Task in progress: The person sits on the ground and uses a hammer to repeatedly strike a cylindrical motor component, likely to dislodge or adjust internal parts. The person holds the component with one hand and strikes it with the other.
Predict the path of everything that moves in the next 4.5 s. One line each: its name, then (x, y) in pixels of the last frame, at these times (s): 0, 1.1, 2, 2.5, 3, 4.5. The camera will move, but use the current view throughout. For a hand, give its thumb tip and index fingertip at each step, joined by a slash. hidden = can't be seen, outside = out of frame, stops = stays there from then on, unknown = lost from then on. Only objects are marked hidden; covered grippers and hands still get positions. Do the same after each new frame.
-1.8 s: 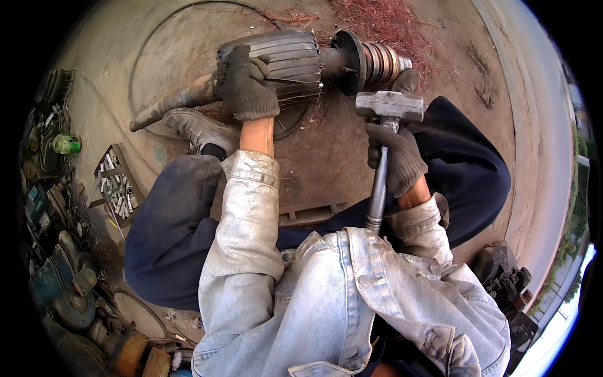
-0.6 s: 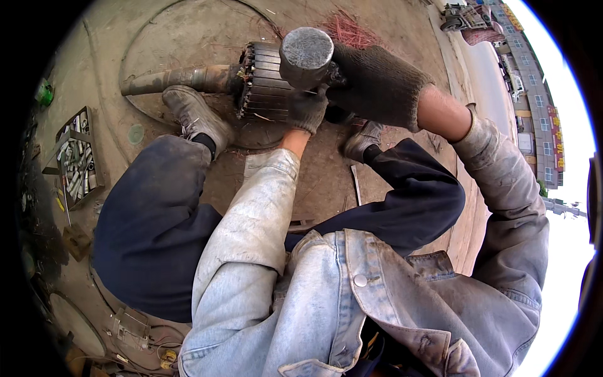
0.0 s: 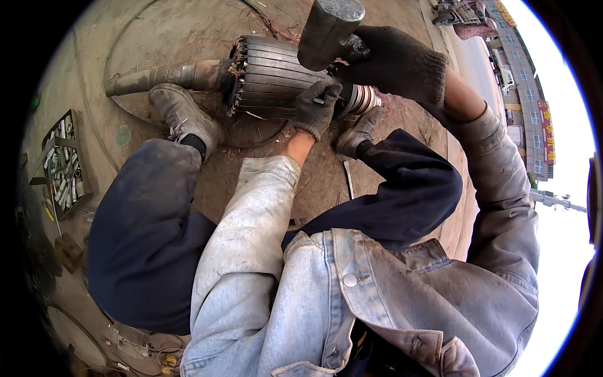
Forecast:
steel sledge hammer: (334, 38) (271, 65) (378, 60) (412, 80) (407, 90) (199, 82)
flat metal chisel blade: (320, 100) hidden (328, 92) (329, 85) (324, 91) hidden
left hand: (338, 88)/(334, 87) (288, 78)/(288, 71) (310, 65)/(318, 78) (305, 55)/(313, 69) (319, 68)/(319, 79) (298, 86)/(294, 73)
right hand: (346, 68)/(336, 48) (310, 90)/(292, 62) (384, 87)/(382, 73) (415, 96)/(414, 87) (400, 113)/(397, 91) (264, 94)/(261, 71)

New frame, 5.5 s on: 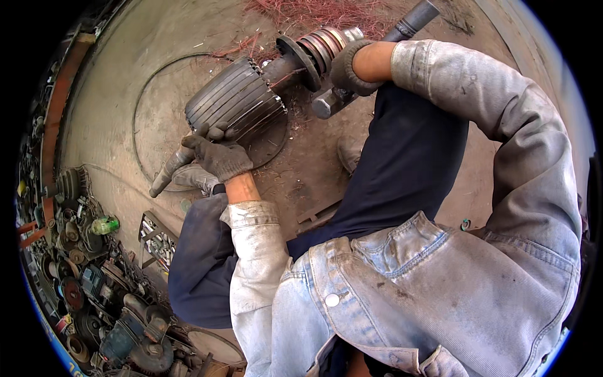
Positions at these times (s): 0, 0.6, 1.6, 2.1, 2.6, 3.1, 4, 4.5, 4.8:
steel sledge hammer: (334, 100) (281, 73) (319, 109) (335, 126) (335, 126) (335, 126) hidden hidden hidden
flat metal chisel blade: (193, 137) hidden (204, 86) (184, 128) (171, 169) (168, 155) (164, 125) (166, 109) (176, 99)
left hand: (180, 140)/(204, 124) (251, 88)/(251, 104) (230, 73)/(226, 75) (181, 94)/(180, 95) (171, 172)/(169, 176) (159, 177)/(159, 176) (163, 124)/(163, 120) (156, 103)/(159, 102) (159, 94)/(164, 96)
right hand: (369, 86)/(361, 82) (354, 72)/(353, 65) (288, 86)/(291, 85) (407, 86)/(411, 77) (380, 168)/(383, 161) (387, 171)/(390, 165) (386, 131)/(390, 129) (373, 110)/(378, 109) (370, 106)/(375, 107)

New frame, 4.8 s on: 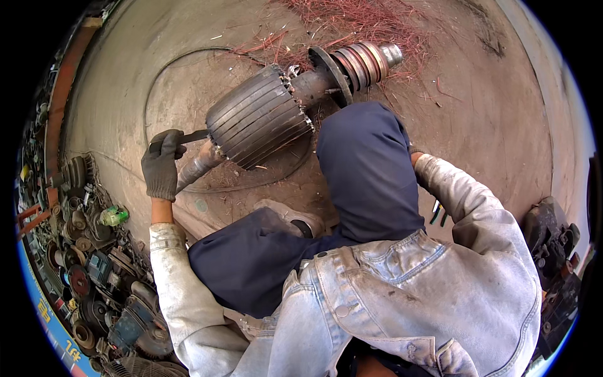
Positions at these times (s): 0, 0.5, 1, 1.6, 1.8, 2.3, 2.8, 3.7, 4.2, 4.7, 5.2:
steel sledge hammer: hidden hidden hidden (426, 142) (500, 127) (428, 103) (437, 75) (389, 86) (364, 93) (347, 96) (328, 97)
flat metal chisel blade: (191, 138) (186, 143) (154, 187) (146, 219) (158, 234) (208, 216) (239, 176) (238, 172) (174, 196) (180, 193) (179, 192)
left hand: (171, 134)/(177, 133) (165, 141)/(172, 139) (145, 182)/(151, 176) (141, 218)/(145, 210) (163, 234)/(160, 223) (229, 224)/(224, 222) (258, 198)/(256, 189) (261, 196)/(255, 184) (177, 192)/(177, 189) (178, 191)/(181, 186) (179, 188)/(181, 185)
right hand: (393, 137)/(397, 135) (393, 137)/(397, 136) (384, 174)/(388, 169) (402, 195)/(405, 186) (445, 219)/(446, 195) (276, 261)/(267, 229) (258, 178)/(251, 156) (285, 165)/(283, 156) (270, 179)/(262, 159) (264, 183)/(254, 167) (247, 197)/(244, 174)

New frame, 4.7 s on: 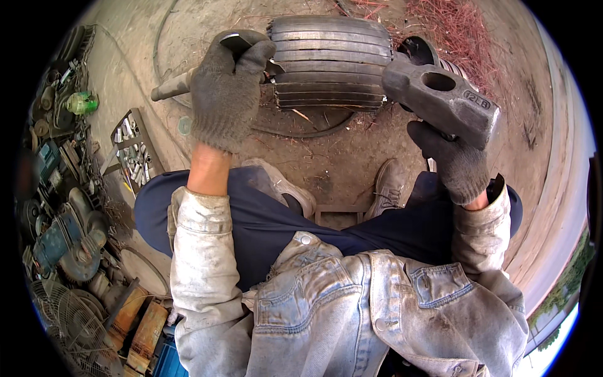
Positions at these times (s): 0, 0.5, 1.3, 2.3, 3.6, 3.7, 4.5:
steel sledge hammer: (441, 99) (430, 93) outside (457, 33) (450, 26) (436, 15) outside
flat metal chisel blade: (256, 53) (256, 50) (270, 34) (292, 24) (292, 34) (294, 33) (302, 35)
left hand: (263, 45)/(264, 44) (267, 42)/(266, 43) (291, 39)/(282, 35) (280, 12)/(277, 11) (312, 39)/(313, 36) (312, 39)/(312, 36) (316, 52)/(314, 37)
right hand: (416, 126)/(420, 100) (402, 129)/(409, 98) (277, 56)/(302, 17) (440, 71)/(436, 69) (440, 64)/(429, 50) (426, 19)/(415, 21) (362, 54)/(383, 24)

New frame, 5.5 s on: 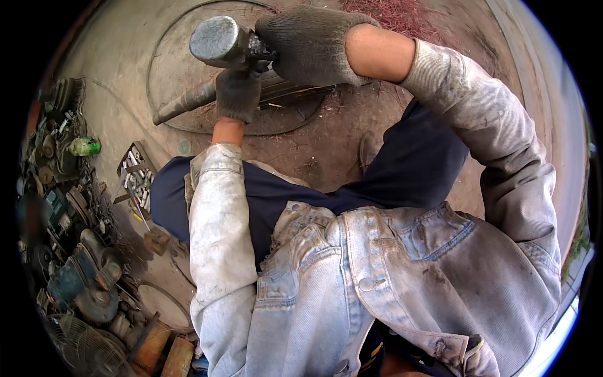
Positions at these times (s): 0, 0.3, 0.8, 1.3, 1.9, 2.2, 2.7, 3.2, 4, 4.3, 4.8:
steel sledge hammer: (226, 44) (225, 43) (355, 34) (352, 31) (346, 32) (341, 27) (232, 10) (340, 35) (350, 39) (344, 45) (308, 5)
flat metal chisel blade: hidden hidden (228, 62) (256, 43) (261, 41) (260, 42) (264, 54) (262, 54) (253, 46) (255, 49) (261, 48)
left hand: (256, 63)/(258, 61) (256, 60)/(259, 58) (224, 50)/(225, 51) (261, 38)/(261, 39) (279, 38)/(272, 40) (276, 46)/(270, 45) (266, 59)/(269, 50) (266, 55)/(271, 51) (261, 42)/(261, 43) (265, 48)/(265, 48) (272, 53)/(272, 51)
right hand: (273, 64)/(283, 49) (279, 53)/(272, 37) (347, 57)/(351, 62) (346, 51)/(349, 57) (341, 54)/(347, 58) (339, 58)/(340, 51) (281, 37)/(272, 18) (341, 71)/(339, 62) (344, 62)/(351, 71) (339, 68)/(345, 76) (312, 50)/(309, 18)

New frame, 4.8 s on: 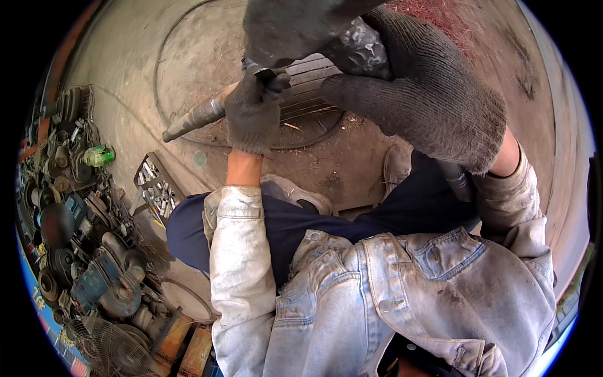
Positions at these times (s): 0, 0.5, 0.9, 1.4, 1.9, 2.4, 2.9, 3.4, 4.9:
steel sledge hammer: (316, 28) (398, 49) (399, 48) (386, 43) (383, 47) (381, 49) outside (292, 1) (397, 72)
flat metal chisel blade: (266, 73) (270, 81) (315, 64) (291, 49) (295, 47) (293, 56) (299, 47) hidden (288, 51)
left hand: (279, 78)/(278, 75) (280, 75)/(279, 72) (309, 68)/(306, 63) (298, 44)/(295, 45) (312, 47)/(308, 46) (312, 56)/(305, 55) (303, 60)/(306, 50) (312, 53)/(311, 48) (293, 47)/(298, 48)
right hand: (327, 102)/(319, 47) (392, 83)/(394, 86) (397, 72)/(398, 74) (386, 70)/(385, 68) (385, 76)/(385, 75) (383, 80)/(383, 76) (351, 56)/(328, 6) (356, 50)/(347, 22) (385, 97)/(390, 102)

